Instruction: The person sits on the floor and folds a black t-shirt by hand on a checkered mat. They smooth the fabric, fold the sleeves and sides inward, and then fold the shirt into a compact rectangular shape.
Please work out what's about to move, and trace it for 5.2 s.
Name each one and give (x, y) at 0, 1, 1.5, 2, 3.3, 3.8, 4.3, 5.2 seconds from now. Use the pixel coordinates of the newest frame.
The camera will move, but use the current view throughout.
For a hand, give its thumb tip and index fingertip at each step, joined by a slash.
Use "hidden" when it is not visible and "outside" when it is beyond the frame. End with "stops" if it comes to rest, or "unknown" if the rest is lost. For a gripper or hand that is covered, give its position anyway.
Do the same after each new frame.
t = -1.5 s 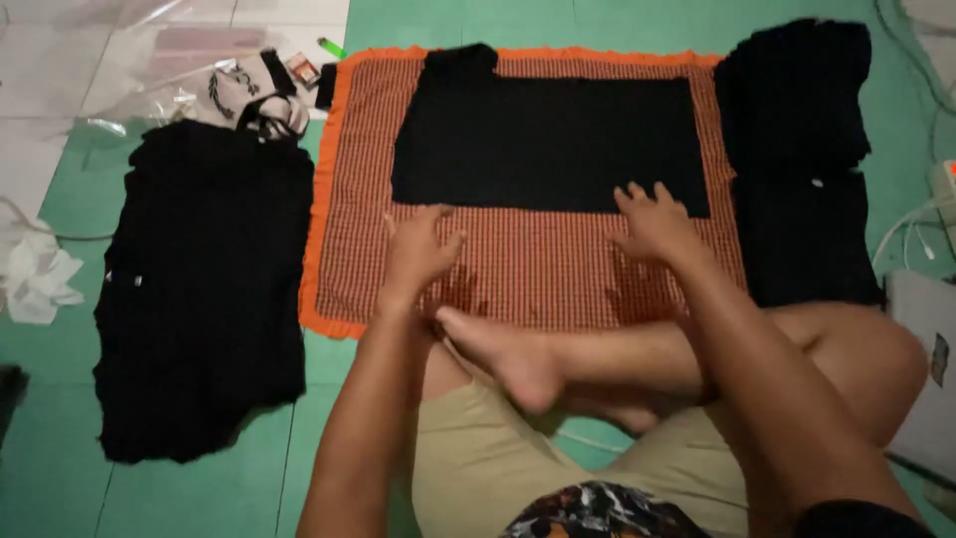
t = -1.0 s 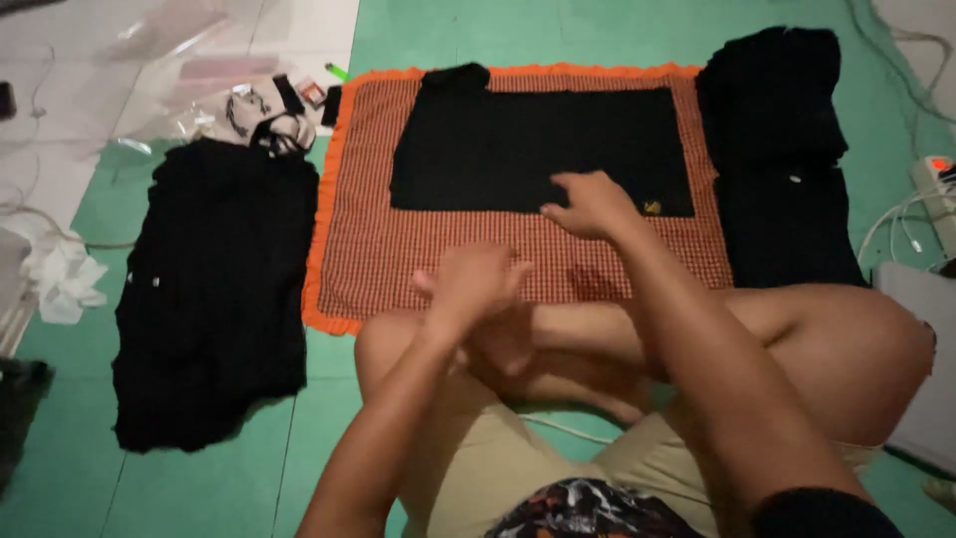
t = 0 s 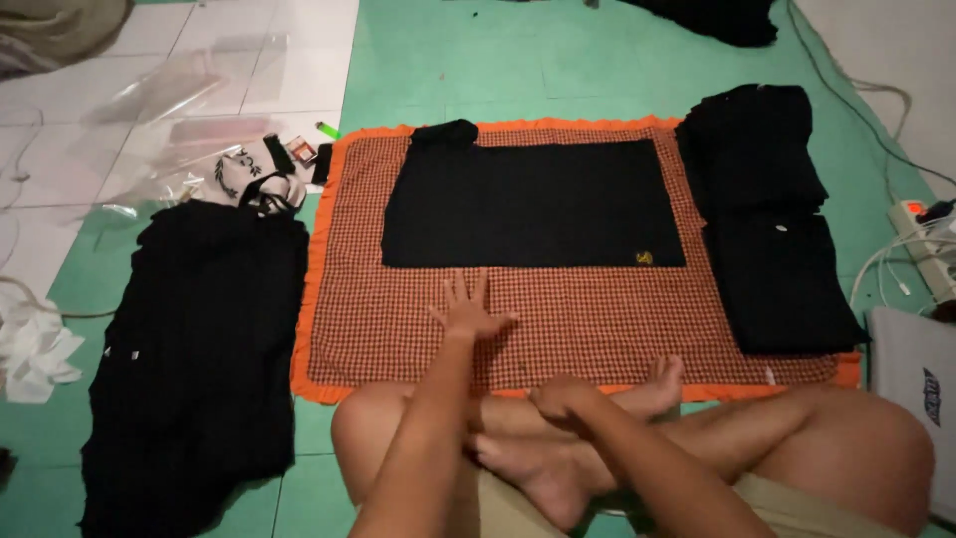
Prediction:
black t-shirt with small gold logo: (530, 203) (530, 203) (530, 203) (530, 203) (534, 200) (534, 194) (535, 192) (537, 159)
left hand: (517, 315)/(483, 267) (525, 330)/(484, 272) (523, 331)/(484, 270) (528, 329)/(485, 273) (398, 266)/(403, 257) (402, 252)/(403, 249) (396, 234)/(397, 230) (382, 177)/(388, 169)
right hand: (526, 389)/(552, 402) (520, 423)/(543, 382) (543, 429)/(567, 401) (531, 423)/(572, 397) (675, 260)/(668, 244) (670, 243)/(667, 240) (668, 234)/(671, 223) (695, 165)/(689, 167)

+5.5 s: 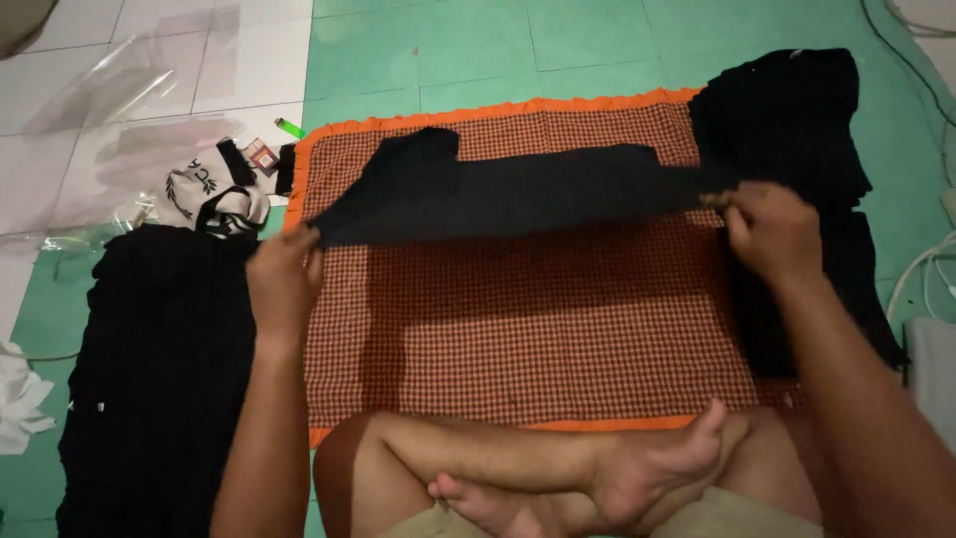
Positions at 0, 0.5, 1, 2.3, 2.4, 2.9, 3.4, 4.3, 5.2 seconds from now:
black t-shirt with small gold logo: (515, 194) (530, 291) (533, 294) (536, 277) (536, 277) (540, 272) (531, 270) (479, 270) (497, 284)
left hand: (313, 248)/(316, 230) (369, 354)/(368, 356) (368, 367)/(364, 364) (531, 204)/(526, 200) (532, 207)/(531, 196) (552, 242)/(538, 213) (512, 283)/(497, 243) (350, 343)/(353, 333) (343, 344)/(337, 351)
right hand: (734, 212)/(730, 194) (692, 343)/(694, 336) (690, 361)/(696, 353) (673, 194)/(681, 193) (676, 191)/(681, 189) (639, 215)/(655, 188) (607, 284)/(622, 240) (410, 338)/(397, 314) (403, 370)/(389, 326)

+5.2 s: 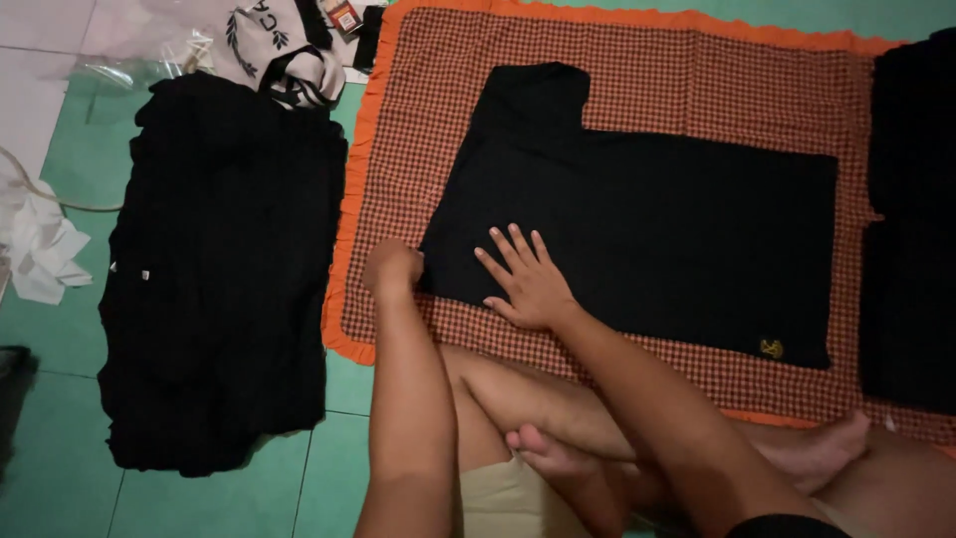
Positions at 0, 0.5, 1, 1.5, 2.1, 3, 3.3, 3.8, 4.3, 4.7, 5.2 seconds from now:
black t-shirt with small gold logo: (630, 232) (632, 230) (642, 237) (639, 238) (643, 233) (651, 237) (652, 239) (646, 231) (635, 229) (632, 228) (627, 229)
left hand: (417, 259)/(406, 264) (506, 243)/(505, 236) (578, 307)/(569, 247) (586, 291)/(590, 248) (627, 257)/(627, 246) (696, 328)/(701, 276) (684, 323)/(691, 271) (582, 315)/(578, 278) (494, 249)/(482, 249) (435, 271)/(431, 261) (429, 258)/(419, 263)
right hand: (484, 302)/(476, 251) (646, 275)/(646, 244) (755, 349)/(762, 286) (799, 294)/(806, 263) (820, 288)/(821, 278) (796, 351)/(803, 320) (795, 362)/(793, 334) (823, 298)/(824, 280) (771, 313)/(761, 311) (675, 275)/(673, 266) (450, 300)/(442, 282)

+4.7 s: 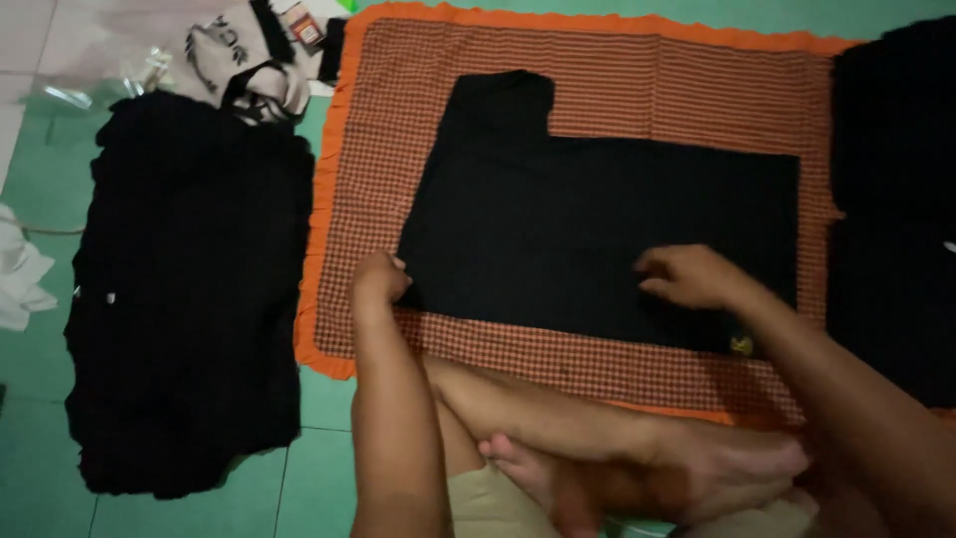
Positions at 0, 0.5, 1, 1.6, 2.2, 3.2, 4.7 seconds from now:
black t-shirt with small gold logo: (600, 233) (583, 238) (581, 236) (588, 231) (588, 230) (584, 230) (607, 227)
left hand: (406, 282)/(402, 272) (396, 272)/(387, 276) (420, 235)/(414, 223) (446, 245)/(439, 233) (434, 240)/(424, 227) (446, 248)/(431, 228) (458, 156)/(450, 142)
right hand: (640, 282)/(639, 272) (419, 313)/(410, 295) (484, 231)/(478, 217) (500, 192)/(496, 173) (487, 171)/(485, 146) (532, 197)/(542, 184) (534, 186)/(543, 166)

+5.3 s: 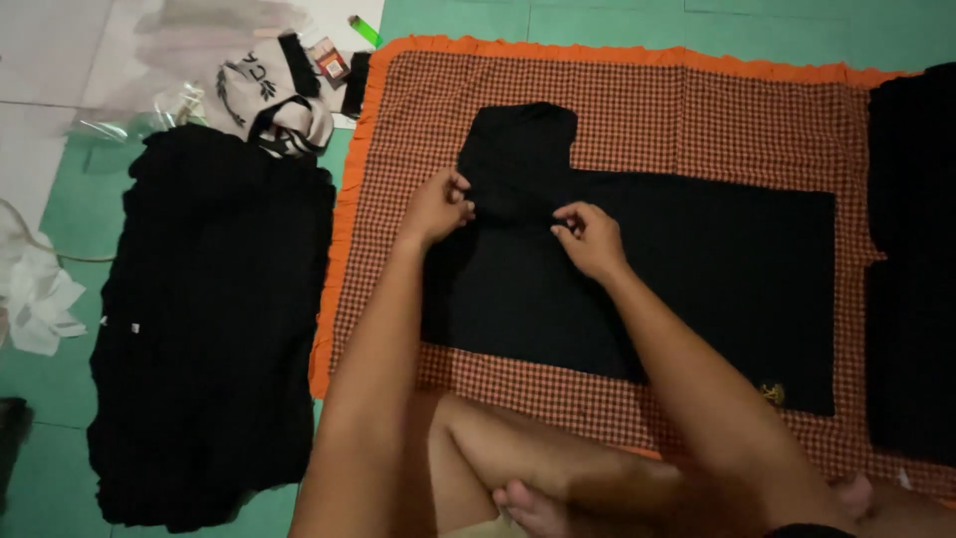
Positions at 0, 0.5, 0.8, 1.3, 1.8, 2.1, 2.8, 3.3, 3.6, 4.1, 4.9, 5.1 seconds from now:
black t-shirt with small gold logo: (633, 275) (628, 288) (627, 289) (625, 286) (630, 277) (630, 277) (661, 271) (668, 275) (671, 310) (659, 328) (630, 319) (618, 317)
left hand: (469, 206)/(467, 187) (423, 326)/(428, 323) (428, 336)/(429, 330) (494, 331)/(465, 266) (487, 303)/(472, 257) (539, 214)/(545, 200) (559, 177)/(562, 159) (555, 176)/(557, 167) (540, 250)/(543, 243) (542, 294)/(536, 298) (446, 258)/(442, 246) (440, 252)/(438, 233)
right hand: (558, 231)/(558, 216) (531, 343)/(526, 331) (529, 353)/(528, 343) (492, 354)/(509, 288) (524, 321)/(534, 266) (725, 233)/(731, 204) (803, 209)/(810, 186) (846, 208)/(844, 201) (852, 286)/(853, 279) (817, 344)/(819, 333) (618, 281)/(624, 262) (527, 250)/(545, 212)

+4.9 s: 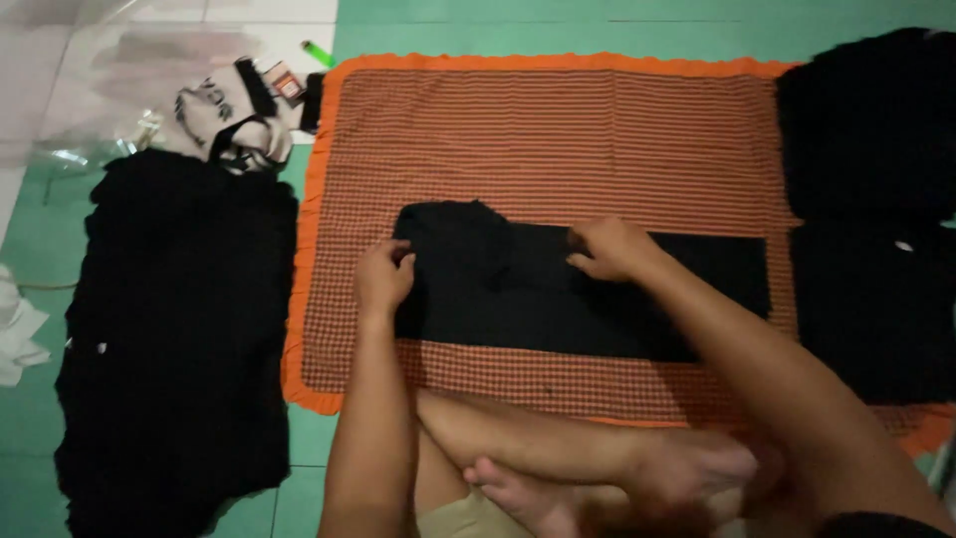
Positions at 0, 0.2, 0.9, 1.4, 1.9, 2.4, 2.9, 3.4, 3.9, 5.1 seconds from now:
black t-shirt with small gold logo: (580, 288) (569, 288) (549, 285) (559, 288) (559, 289) (564, 296) (575, 306) (579, 318) (580, 326) (573, 301)
left hand: (412, 255)/(407, 243) (406, 249)/(402, 231) (414, 251)/(406, 231) (404, 244)/(398, 225) (391, 239)/(393, 221) (410, 248)/(393, 217) (428, 347)/(411, 348) (417, 360)/(406, 353) (408, 363)/(401, 356) (382, 262)/(385, 244)
right hand: (570, 259)/(575, 243) (486, 239)/(501, 203) (460, 223)/(453, 217) (418, 324)/(415, 322) (418, 346)/(412, 344) (491, 327)/(487, 295) (494, 324)/(503, 305) (501, 339)/(511, 334) (511, 349)/(526, 329) (431, 375)/(424, 342)

